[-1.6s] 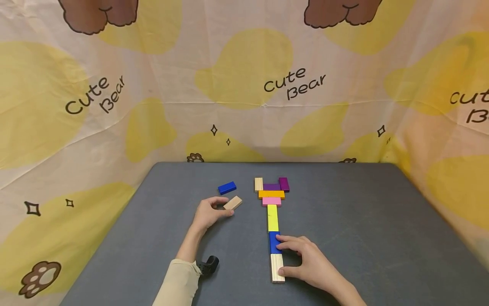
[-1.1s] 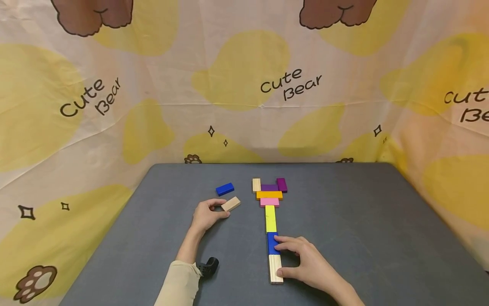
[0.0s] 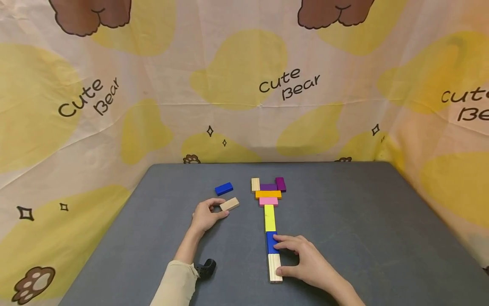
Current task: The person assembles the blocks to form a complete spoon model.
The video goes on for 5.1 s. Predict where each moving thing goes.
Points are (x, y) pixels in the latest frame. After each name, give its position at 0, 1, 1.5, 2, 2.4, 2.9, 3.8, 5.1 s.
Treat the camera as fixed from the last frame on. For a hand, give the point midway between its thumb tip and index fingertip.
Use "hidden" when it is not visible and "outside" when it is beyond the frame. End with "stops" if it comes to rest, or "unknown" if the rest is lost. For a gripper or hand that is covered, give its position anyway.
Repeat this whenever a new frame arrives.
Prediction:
natural wood block: (229, 204) (262, 176) (266, 179) stops
left hand: (222, 207) (256, 178) (260, 179) (259, 178) (260, 178) (260, 177) (261, 178) (236, 178)

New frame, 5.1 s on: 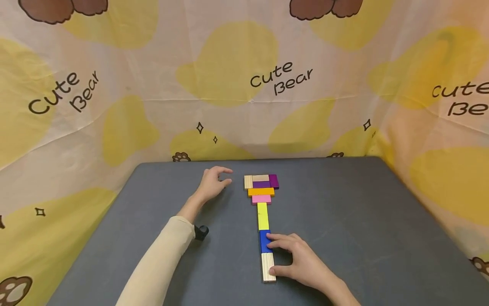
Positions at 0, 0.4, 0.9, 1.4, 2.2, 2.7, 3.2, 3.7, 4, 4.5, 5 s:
blue block: (216, 187) (216, 187) (216, 187) (216, 187) (215, 186) (215, 186) (228, 175) (256, 170) stops
left hand: (227, 177) (207, 183) (204, 188) (206, 190) (206, 190) (206, 189) (220, 178) (248, 170) stops

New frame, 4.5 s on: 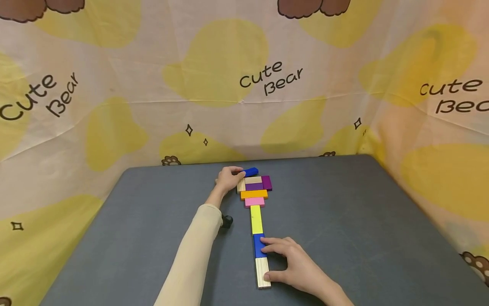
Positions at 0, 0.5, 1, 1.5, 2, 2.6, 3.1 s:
left hand: (240, 171) (241, 172) (241, 171) (240, 171) (233, 174) (227, 181) unknown
right hand: (256, 264) (256, 263) (256, 263) (255, 264) (255, 264) (270, 208) unknown

